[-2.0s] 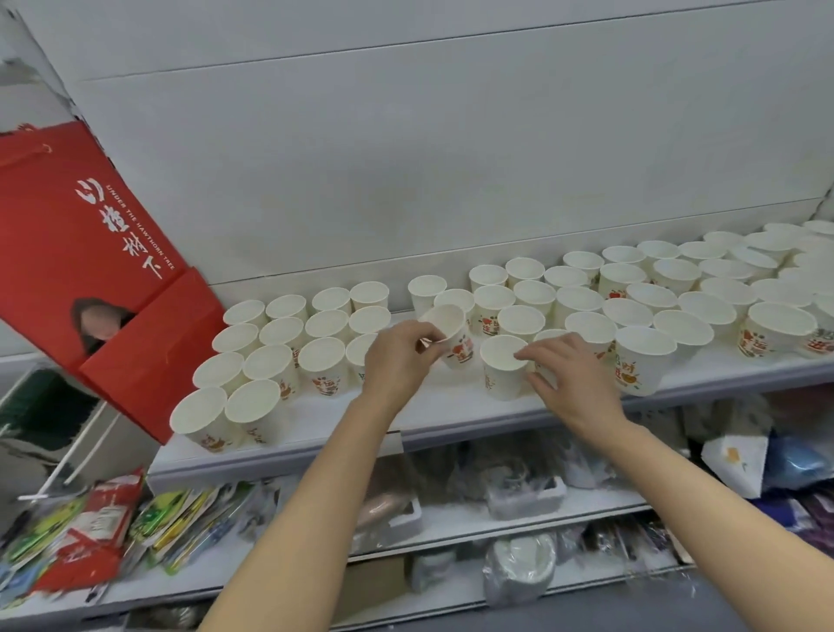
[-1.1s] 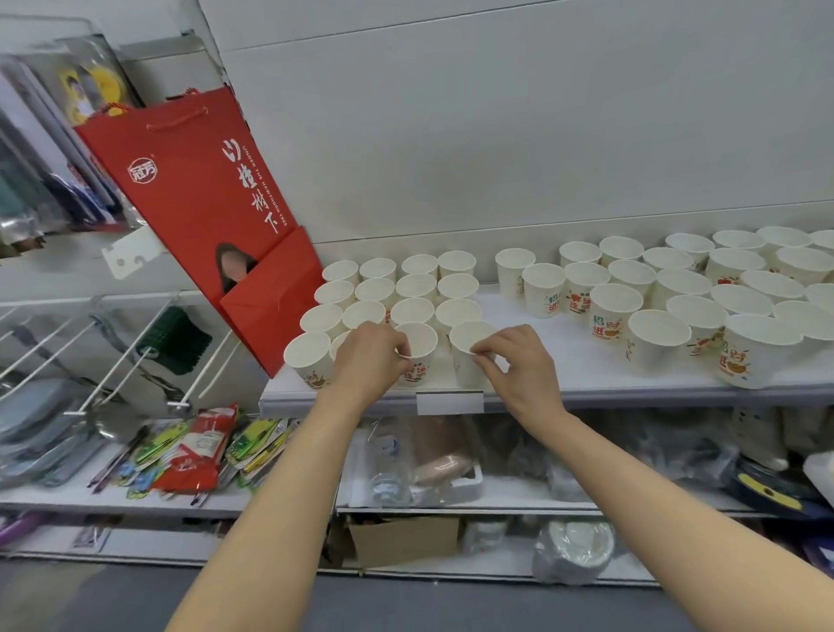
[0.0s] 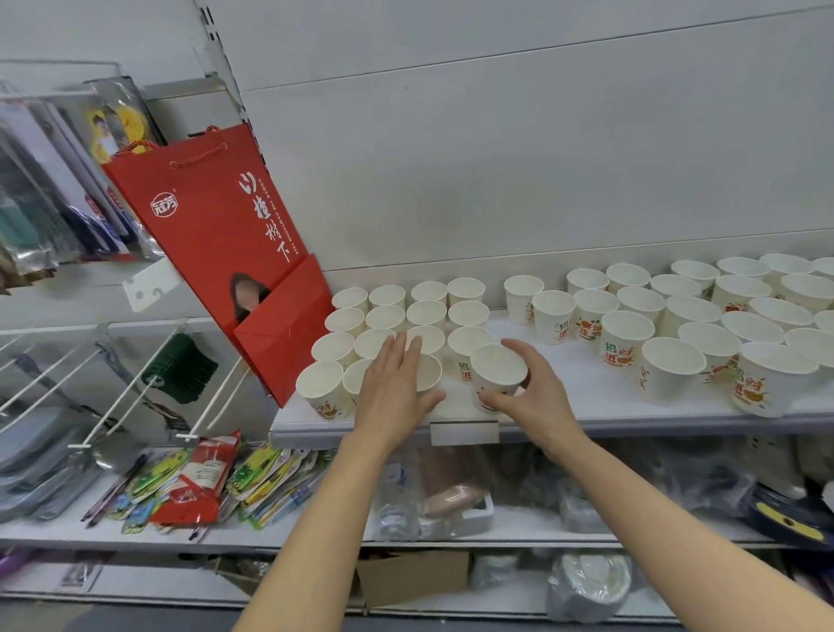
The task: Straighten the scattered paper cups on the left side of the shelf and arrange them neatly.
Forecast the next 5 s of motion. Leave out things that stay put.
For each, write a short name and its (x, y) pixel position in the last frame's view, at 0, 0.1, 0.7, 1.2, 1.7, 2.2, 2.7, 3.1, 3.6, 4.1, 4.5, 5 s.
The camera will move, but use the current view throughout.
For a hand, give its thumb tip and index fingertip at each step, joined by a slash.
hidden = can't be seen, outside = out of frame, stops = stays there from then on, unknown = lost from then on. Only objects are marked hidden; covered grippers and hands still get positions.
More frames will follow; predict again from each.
white printed paper cup: (498, 375) (488, 379) (471, 382) (473, 379) (465, 380) (481, 373) stops
white printed paper cup: (523, 297) (523, 297) (523, 297) (523, 297) (523, 297) (523, 297) (529, 293) (524, 290) (527, 285) (534, 276) stops
white printed paper cup: (553, 314) (553, 314) (553, 314) (553, 314) (553, 314) (553, 314) (557, 307) (551, 296) (554, 290) (559, 286) (563, 281) (570, 275)
white printed paper cup: (594, 313) (594, 313) (594, 313) (594, 313) (594, 313) (594, 313) hidden hidden hidden (620, 295) (621, 281) (552, 301)
white printed paper cup: (640, 304) (640, 304) (640, 304) (640, 304) (640, 304) (640, 304) (640, 304) (640, 304) (640, 304) (651, 306) (653, 302) (611, 281)
left hand: (444, 385)/(415, 330) (443, 386)/(423, 335) (445, 377)/(430, 338) (440, 390)/(434, 343) (435, 395)/(422, 342) (472, 318)/(469, 295) (515, 293)/(517, 295) (512, 300)/(512, 293) (520, 301)/(521, 289) (594, 295)/(602, 299) (594, 296)/(596, 298) (525, 311)/(525, 310)
right hand: (479, 393)/(501, 341) (472, 392)/(493, 341) (466, 397)/(488, 348) (468, 395)/(491, 348) (462, 402)/(481, 351) (548, 319)/(549, 298) (561, 308)/(559, 309) (556, 300)/(551, 295) (556, 295)/(555, 285) (668, 297)/(649, 296) (659, 311)/(649, 309) (641, 285)/(636, 279)

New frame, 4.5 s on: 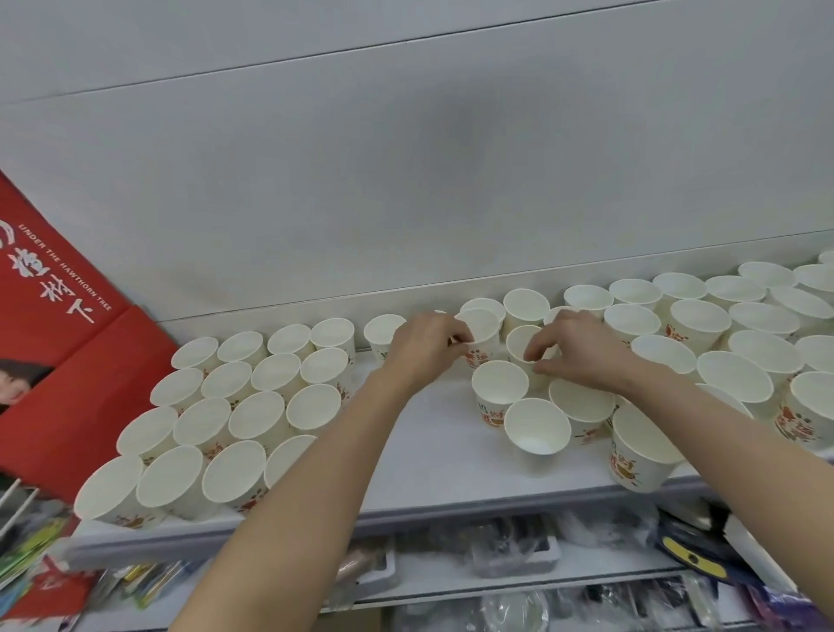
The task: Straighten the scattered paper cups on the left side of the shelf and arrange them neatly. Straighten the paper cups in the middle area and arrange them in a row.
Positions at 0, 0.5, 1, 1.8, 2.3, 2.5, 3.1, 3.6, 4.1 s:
white printed paper cup: (478, 336) (381, 377) (374, 389) (384, 381) (386, 376) (381, 374) (367, 390) stops
white printed paper cup: (526, 351) (465, 337) (424, 377) (430, 373) (423, 374) (420, 372) (408, 399) stops
white printed paper cup: (499, 391) (499, 391) (499, 391) (499, 391) (499, 391) (499, 391) (503, 392) (474, 367) (395, 433)
white printed paper cup: (537, 434) (537, 434) (537, 434) (537, 434) (537, 434) (537, 434) (537, 434) (537, 436) (467, 431)
left hand: (465, 343)/(469, 344) (376, 373)/(375, 372) (380, 403)/(375, 378) (395, 415)/(389, 324) (406, 402)/(391, 320) (408, 406)/(392, 317) (509, 406)/(506, 358) (488, 386)/(473, 318) (402, 447)/(395, 380)
right hand: (534, 360)/(524, 357) (505, 337)/(497, 330) (467, 356)/(446, 361) (431, 396)/(429, 323) (414, 385)/(423, 323) (411, 376)/(426, 315) (554, 457)/(568, 417) (547, 461)/(538, 381) (455, 450)/(472, 389)

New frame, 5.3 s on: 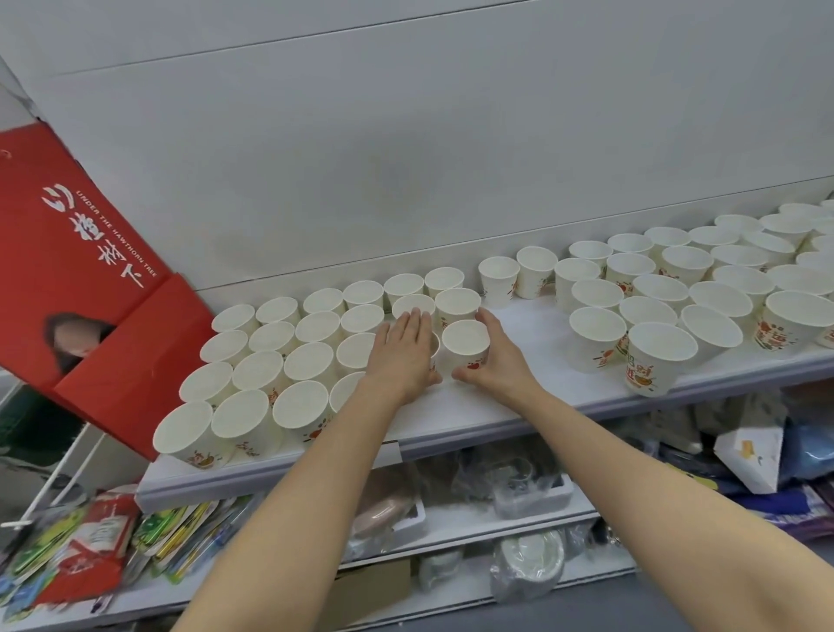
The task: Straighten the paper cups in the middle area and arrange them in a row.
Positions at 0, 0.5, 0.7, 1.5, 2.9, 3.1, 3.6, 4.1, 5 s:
white printed paper cup: (427, 352) (407, 350) stops
white printed paper cup: (596, 336) (596, 336) (596, 336) (510, 386) (407, 391) stops
white printed paper cup: (658, 357) (658, 357) (658, 357) (649, 353) (478, 383) stops
left hand: (440, 366)/(423, 306) (535, 354)/(515, 309) (610, 356)/(569, 313) (555, 396)/(505, 352) (459, 363)/(434, 318) (479, 300)/(480, 298) (507, 277)/(500, 275) (497, 276)/(495, 275) (527, 266)/(526, 263)
right hand: (454, 371)/(474, 311) (550, 387)/(563, 352) (650, 410)/(663, 379) (629, 365)/(678, 329) (503, 368)/(519, 326) (549, 298)/(553, 289) (532, 271)/(531, 262) (528, 277)/(524, 272) (551, 258)/(552, 258)

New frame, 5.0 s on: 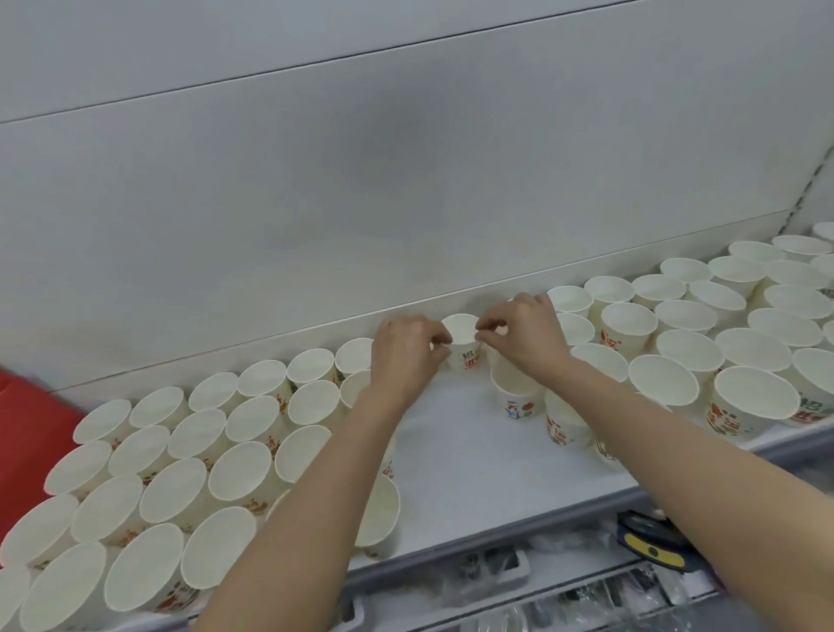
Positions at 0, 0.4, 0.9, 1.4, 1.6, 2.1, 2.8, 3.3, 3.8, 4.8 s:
white printed paper cup: (516, 390) (525, 382) (432, 400) (426, 391) (428, 387) (416, 377) stops
white printed paper cup: (567, 420) (567, 420) (556, 416) (470, 382) (467, 379) (469, 369) stops
white printed paper cup: (641, 442) (641, 442) (641, 442) (641, 442) (641, 442) (641, 442) (523, 440) (441, 449) (427, 448) (438, 427)
white printed paper cup: (599, 365) (599, 365) (599, 365) (599, 365) (599, 365) (607, 370) (619, 378) (516, 410) (485, 426) (485, 418)
left hand: (448, 342)/(449, 336) (532, 396)/(526, 388) (435, 399)/(432, 402) (411, 389)/(421, 388) (414, 386)/(420, 383) (589, 403)/(573, 405) (478, 411)/(481, 424) (410, 418)/(408, 430) (438, 467)/(427, 422) (440, 429)/(435, 424)
right hand: (477, 329)/(478, 328) (567, 370)/(570, 370) (568, 427)/(574, 429) (500, 397)/(496, 398) (494, 391)/(492, 393) (622, 385)/(627, 384) (683, 369)/(705, 384) (563, 394)/(575, 404) (507, 398)/(530, 411) (489, 434)/(489, 427)

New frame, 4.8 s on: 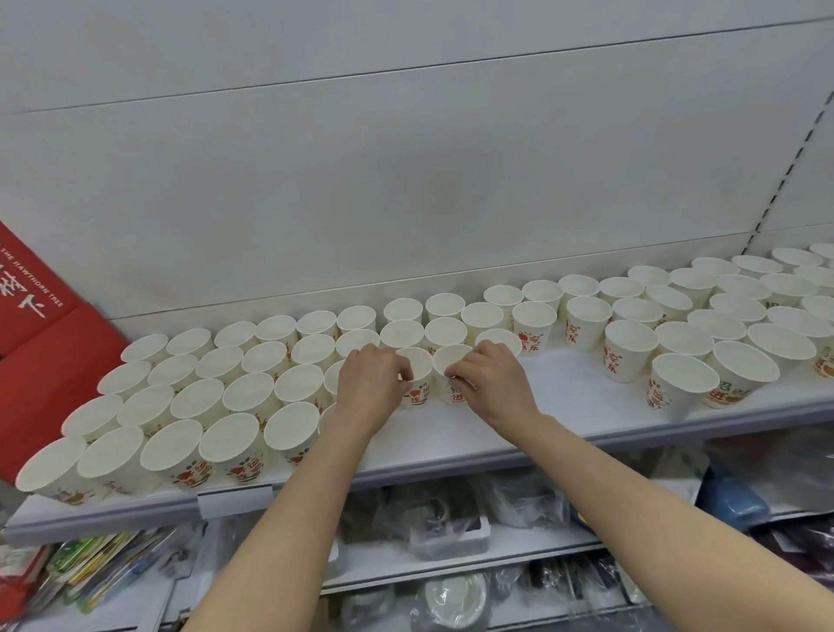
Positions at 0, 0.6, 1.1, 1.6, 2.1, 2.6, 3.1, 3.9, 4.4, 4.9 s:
white printed paper cup: (499, 343) (499, 343) (508, 341) (508, 344) (535, 372) (530, 377) (530, 377) (533, 372) (492, 389) (410, 421)
white printed paper cup: (533, 324) (533, 324) (532, 324) (551, 344) (584, 364) (586, 368) (586, 368) (585, 363) (566, 364) (477, 412)
white printed paper cup: (503, 298) (503, 298) (503, 298) (503, 298) (503, 298) (505, 306) (520, 304) stops
left hand: (413, 375)/(410, 372) (464, 348)/(465, 343) (499, 350)/(501, 348) (518, 331)/(504, 323) (548, 375)/(539, 372) (494, 320)/(490, 322) (481, 308)/(483, 314) (560, 384)/(528, 330) (503, 398)/(493, 350) (397, 434)/(419, 394)
right hand: (454, 384)/(453, 377) (522, 349)/(522, 342) (550, 337)/(545, 321) (563, 343)/(569, 347) (585, 366)/(595, 364) (523, 303)/(511, 296) (523, 298)/(519, 303) (589, 359)/(582, 317) (572, 380)/(563, 330) (473, 428)/(473, 372)

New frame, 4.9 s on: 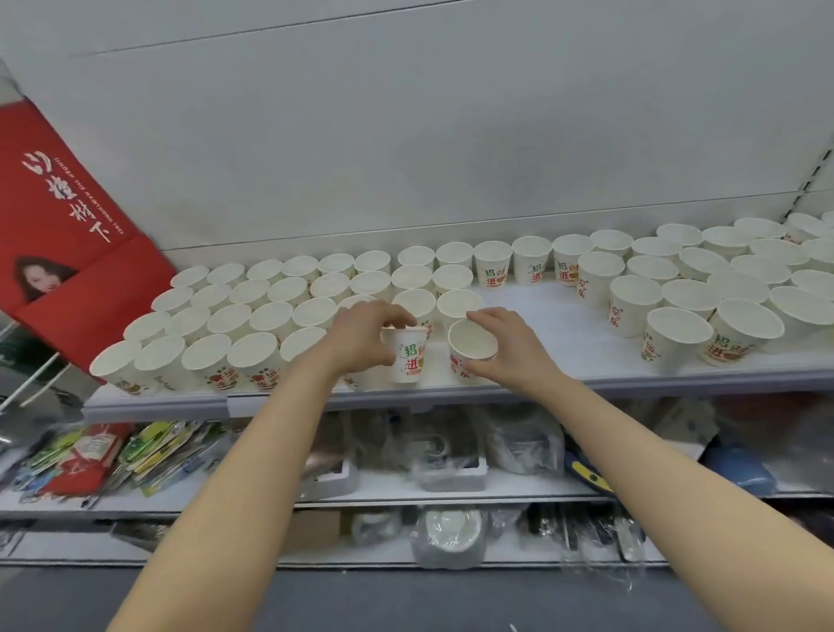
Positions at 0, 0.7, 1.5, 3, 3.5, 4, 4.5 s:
white printed paper cup: (672, 337) (672, 337) (672, 337) (679, 335) (601, 318) (529, 312) (507, 290)
white printed paper cup: (740, 331) (740, 331) (740, 331) (740, 331) (728, 331) (604, 313) (541, 295)
left hand: (391, 358)/(415, 326) (436, 359)/(397, 308) (426, 352)/(395, 313) (703, 353)/(637, 297) (627, 321)/(573, 293) (546, 322)/(512, 267) (501, 293)/(499, 287)
right hand: (460, 359)/(468, 311) (449, 363)/(477, 309) (444, 355)/(474, 310) (752, 341)/(781, 318) (712, 331)/(773, 298) (594, 324)/(619, 276) (544, 305)/(556, 272)

